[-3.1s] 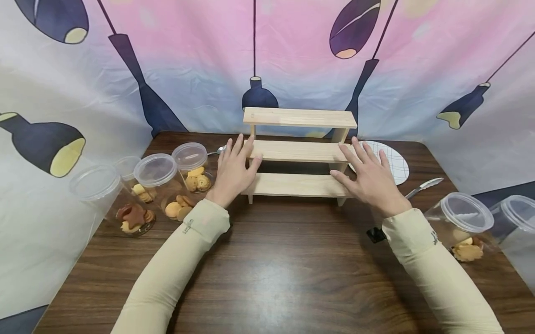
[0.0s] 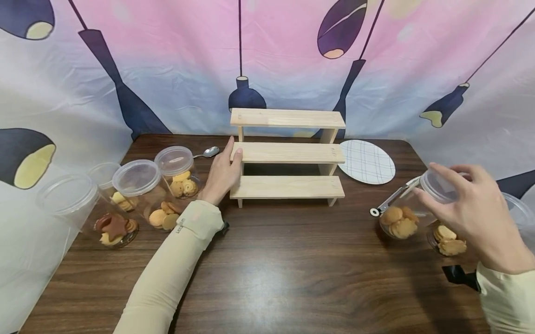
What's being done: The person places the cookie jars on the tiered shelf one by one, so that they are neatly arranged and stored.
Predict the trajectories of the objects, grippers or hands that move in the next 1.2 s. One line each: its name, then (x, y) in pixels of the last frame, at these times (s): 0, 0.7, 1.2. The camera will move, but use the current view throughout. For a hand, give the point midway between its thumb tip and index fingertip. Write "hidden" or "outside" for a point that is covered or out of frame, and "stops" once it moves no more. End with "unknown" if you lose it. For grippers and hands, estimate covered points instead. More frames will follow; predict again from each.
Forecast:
tall clear jar of golden cookies: (420, 204) (381, 140) (350, 108)
right hand: (421, 179) (383, 109) (347, 73)

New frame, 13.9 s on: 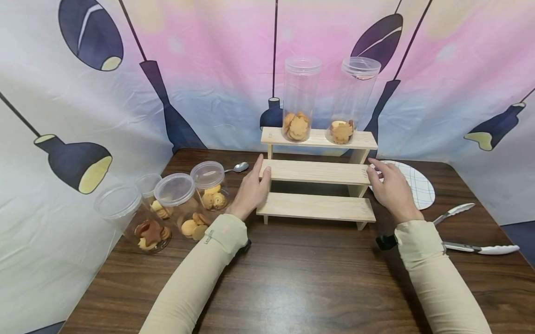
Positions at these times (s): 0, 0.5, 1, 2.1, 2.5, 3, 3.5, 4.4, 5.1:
medium clear jar of round cookies: (185, 208) (185, 208) (185, 208) (185, 208) (185, 208) (185, 208) (185, 208) (196, 211) (197, 211)

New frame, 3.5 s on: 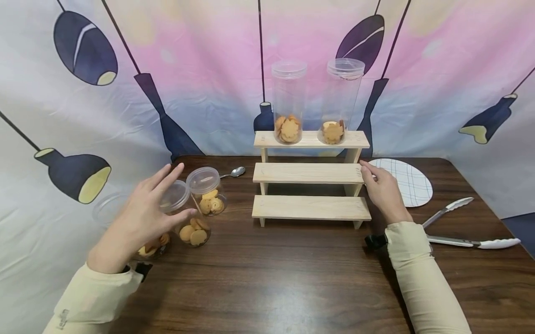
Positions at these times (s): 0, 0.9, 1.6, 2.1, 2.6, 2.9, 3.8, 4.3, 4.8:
medium clear jar of round cookies: (184, 214) (185, 213) (186, 213) (187, 212) (212, 195) (232, 177) (283, 147) (288, 146) (290, 145)
left hand: (181, 189) (181, 198) (181, 198) (185, 196) (210, 178) (232, 161) (290, 128) (297, 125) (300, 122)

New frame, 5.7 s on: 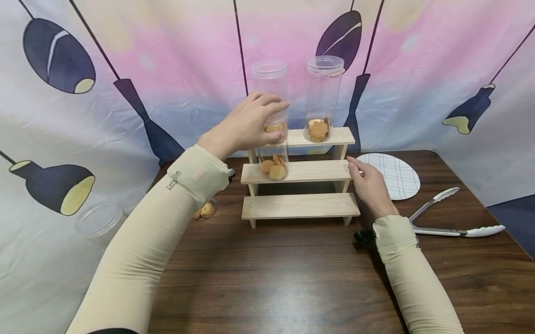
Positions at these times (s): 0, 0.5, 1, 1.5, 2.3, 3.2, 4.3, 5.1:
medium clear jar with brown star cookies: (103, 224) (103, 224) (103, 224) (103, 224) (103, 224) (121, 235) (123, 234) (168, 214)
left hand: (280, 119) (264, 122) (214, 139) (141, 165) (101, 216) (112, 216) (113, 216) (162, 199)

